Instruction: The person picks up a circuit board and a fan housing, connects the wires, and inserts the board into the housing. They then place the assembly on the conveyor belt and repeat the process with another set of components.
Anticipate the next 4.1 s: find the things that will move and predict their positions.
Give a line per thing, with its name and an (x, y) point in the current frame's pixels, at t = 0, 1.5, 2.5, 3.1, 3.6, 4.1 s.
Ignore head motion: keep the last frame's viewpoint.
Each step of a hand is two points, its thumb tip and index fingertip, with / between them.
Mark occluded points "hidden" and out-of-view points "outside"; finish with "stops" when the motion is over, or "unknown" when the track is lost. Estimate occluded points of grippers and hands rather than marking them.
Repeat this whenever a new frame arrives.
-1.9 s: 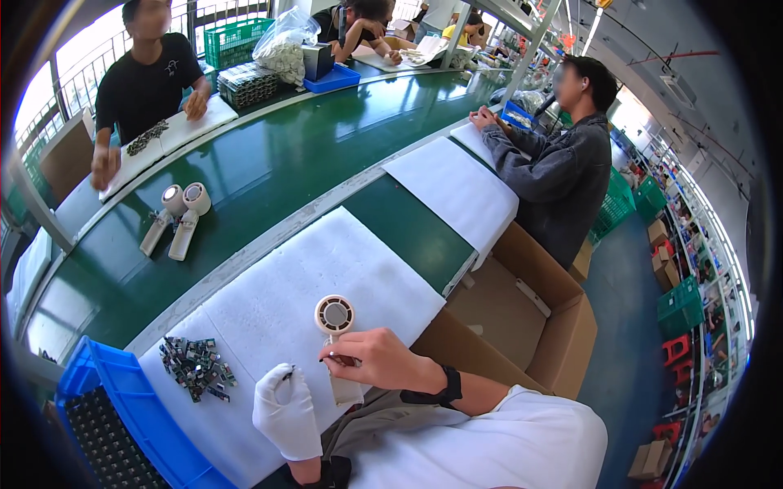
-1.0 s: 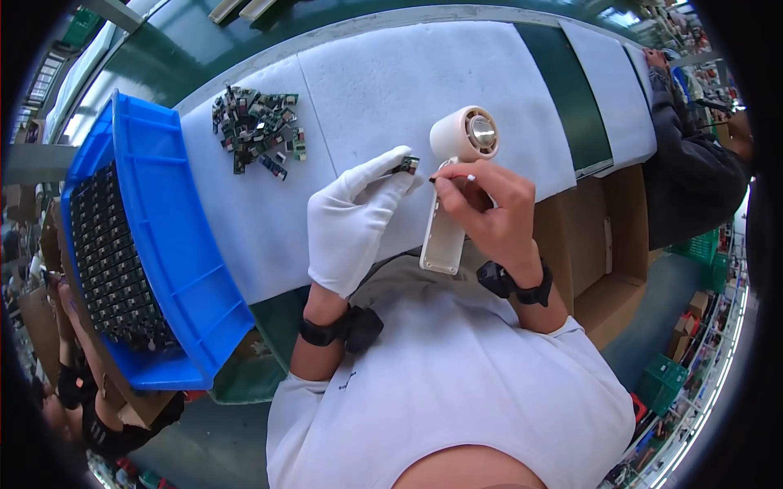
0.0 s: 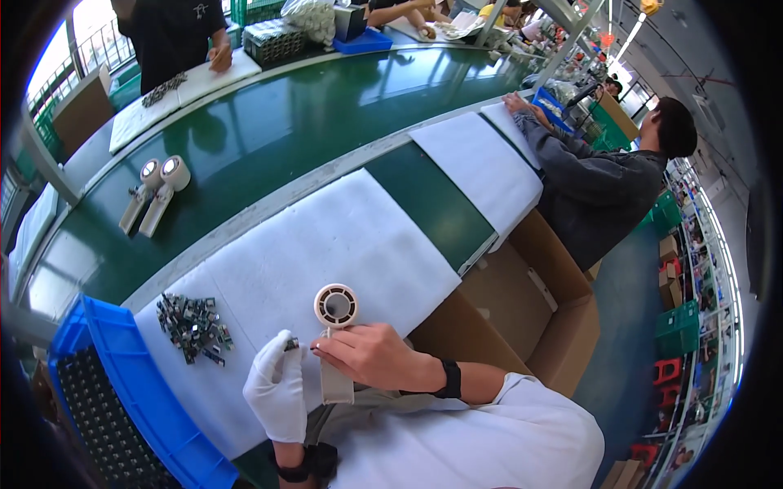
cream handheld fan housing: (336, 337) (360, 339) (356, 341) (341, 329) (339, 336) (346, 333)
small green circuit board: (291, 345) (338, 347) (341, 351) (316, 330) (329, 330) (338, 335)
left hand: (294, 354)/(282, 337) (334, 364)/(332, 341) (340, 367)/(339, 348) (317, 345)/(308, 322) (327, 351)/(317, 326) (337, 354)/(327, 329)
right hand: (323, 356)/(322, 347) (350, 360)/(351, 349) (348, 359)/(353, 345) (333, 341)/(330, 328) (346, 340)/(343, 333) (351, 330)/(346, 325)

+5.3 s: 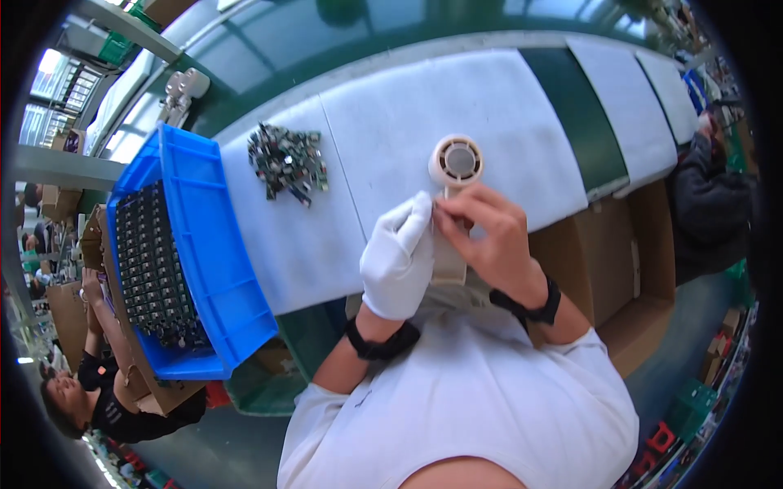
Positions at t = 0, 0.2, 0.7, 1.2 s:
cream handheld fan housing: (454, 202) (465, 185) (375, 58) hidden
small green circuit board: (434, 205) (456, 208) (354, 70) hidden
left hand: (424, 225)/(423, 198) (423, 232)/(410, 194) (402, 241)/(396, 201) (293, 11)/(282, 12)
right hand: (444, 218)/(445, 199) (467, 214)/(465, 186) (372, 69)/(359, 52) outside

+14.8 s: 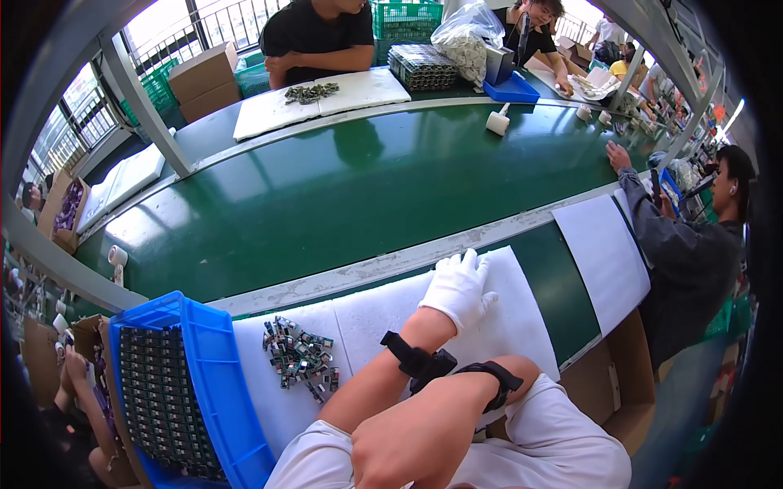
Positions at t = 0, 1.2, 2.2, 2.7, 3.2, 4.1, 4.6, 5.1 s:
right hand: outside outside outside outside outside/(387, 488) (353, 473)/(356, 469) (355, 474)/(358, 472) unknown

